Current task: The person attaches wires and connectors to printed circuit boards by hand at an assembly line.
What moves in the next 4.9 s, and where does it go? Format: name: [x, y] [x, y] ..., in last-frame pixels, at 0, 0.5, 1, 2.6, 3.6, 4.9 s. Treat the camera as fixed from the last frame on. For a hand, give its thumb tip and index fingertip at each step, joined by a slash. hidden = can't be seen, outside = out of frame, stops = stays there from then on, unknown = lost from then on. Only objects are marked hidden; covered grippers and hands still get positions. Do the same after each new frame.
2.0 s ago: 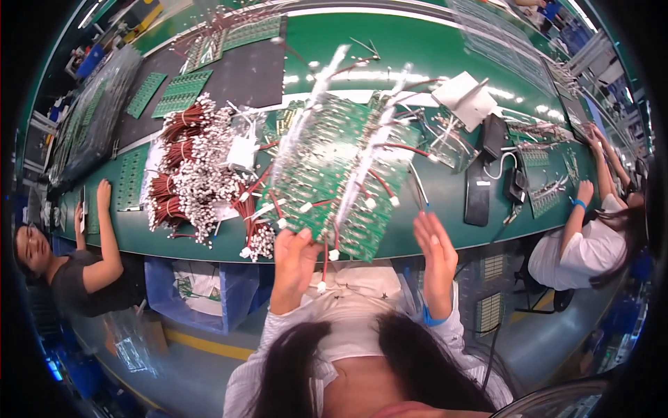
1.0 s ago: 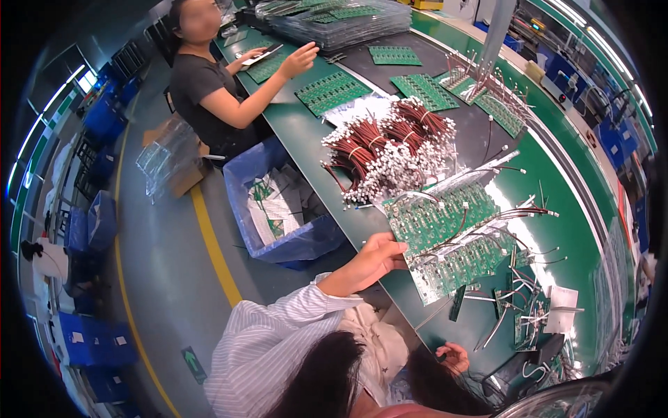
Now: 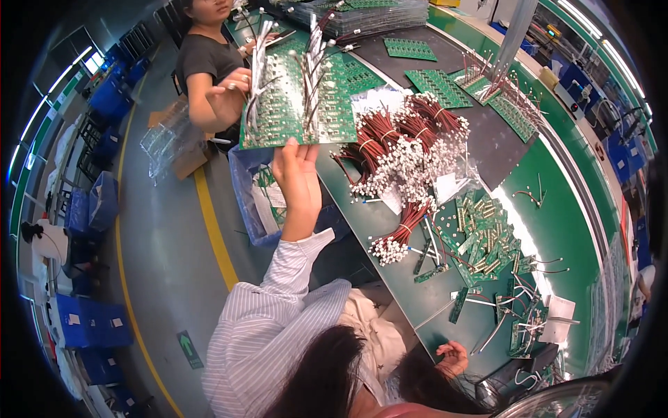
large green circuit board panel with wires: [297, 101] [279, 23] stops
left hand: [292, 139]/[294, 135] [282, 142]/[287, 130] [303, 158]/[307, 139] [320, 162]/[330, 143] [333, 171]/[345, 150] [339, 168]/[355, 153]

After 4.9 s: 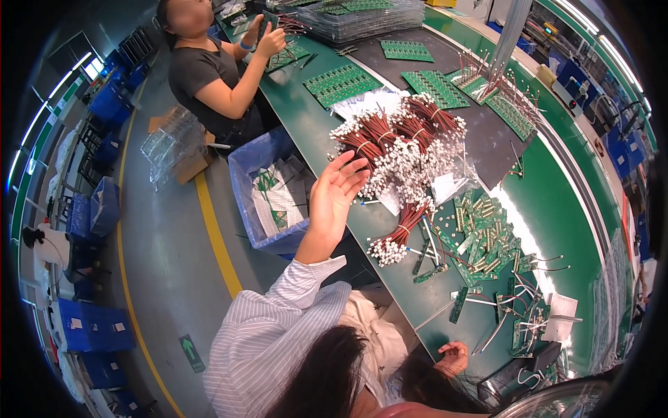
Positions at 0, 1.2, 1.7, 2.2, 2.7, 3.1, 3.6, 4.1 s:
left hand: [336, 169]/[351, 154] [343, 191]/[361, 171] [449, 341]/[474, 316] [443, 368]/[446, 357] [440, 370]/[439, 366] [437, 370]/[433, 366] stops
right hand: [465, 349]/[454, 343] [482, 320]/[463, 317] [546, 272]/[553, 255] [538, 330]/[536, 327] [525, 348]/[522, 345] [523, 359]/[517, 352] [515, 352]/[509, 343] [517, 353]/[511, 348]

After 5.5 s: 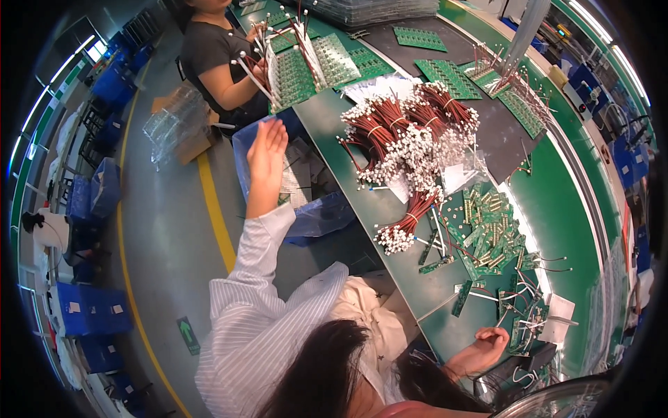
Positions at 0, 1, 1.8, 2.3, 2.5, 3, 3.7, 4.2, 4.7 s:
large green circuit board panel with wires: [311, 69] [293, 98] [499, 142] [556, 387] outside outside outside outside outside
left hand: [265, 125]/[272, 121] [224, 131]/[237, 124] [424, 93]/[449, 105] [577, 370]/[570, 374] outside outside outside [464, 415]/[461, 417] [464, 412]/[459, 413]
right hand: [504, 338]/[497, 331] [493, 327]/[485, 319] [449, 376]/[444, 367] [422, 410]/[423, 402] outside outside outside outside outside

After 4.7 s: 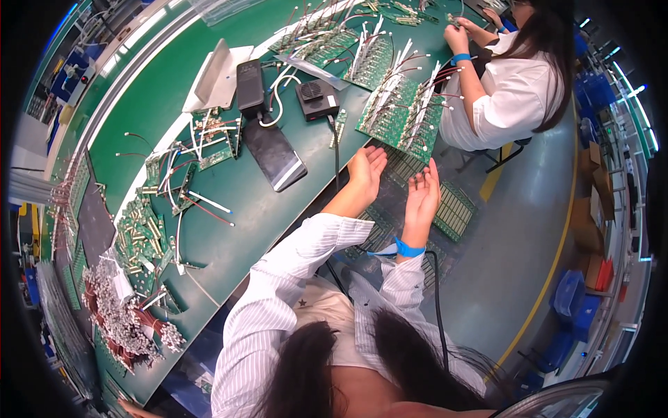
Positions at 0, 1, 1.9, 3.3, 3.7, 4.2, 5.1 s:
large green circuit board panel with wires: [402, 115] [367, 105] stops
small circuit board with ribbon cable and red wire: [190, 264] [190, 264] [190, 264] [229, 239] [229, 242] [227, 241] [226, 235]
narrow green circuit board strip: hidden [163, 266] [163, 266] [208, 261] [191, 264] [184, 267] [210, 263]
left hand: [366, 147]/[374, 146] outside [187, 315]/[180, 313] [210, 264]/[210, 262] [193, 268]/[191, 267] [183, 271]/[186, 273] [212, 258]/[201, 254]
right hand: [430, 175]/[433, 160] [310, 194]/[301, 187] [185, 254]/[186, 252] [223, 245]/[214, 235] [220, 236]/[224, 233] stops

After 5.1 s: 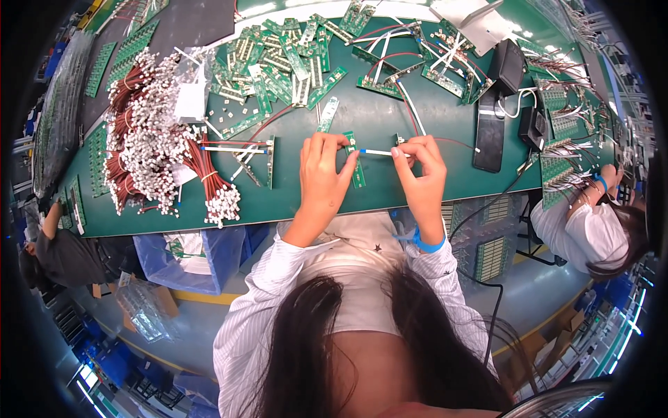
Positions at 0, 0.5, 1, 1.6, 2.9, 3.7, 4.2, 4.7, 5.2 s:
small circuit board with ribbon cable and red wire: [402, 153] [399, 153] [393, 150] [394, 156] [383, 146] [380, 144] [373, 143] [368, 140] [367, 140]
left hand: [352, 154]/[347, 141] [332, 154]/[329, 139] [331, 158]/[329, 142] [328, 167]/[328, 150] [332, 172]/[333, 158] stops
right hand: [395, 152]/[400, 152] [382, 154]/[388, 153] [370, 156]/[377, 158] [376, 156]/[384, 156] [361, 160]/[368, 159] [356, 163]/[365, 160] [353, 167]/[361, 164] stops

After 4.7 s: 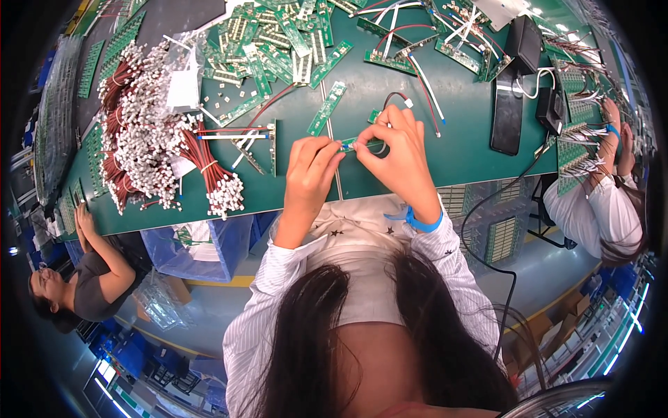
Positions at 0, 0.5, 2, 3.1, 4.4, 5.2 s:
small circuit board with ribbon cable and red wire: [378, 119] [376, 119] [384, 128] [384, 141] [413, 154] [395, 132]
right hand: [364, 149]/[370, 146] [362, 149]/[368, 146] [364, 155]/[367, 146] [376, 154]/[367, 129] [386, 154]/[388, 151] [363, 145]/[367, 146]

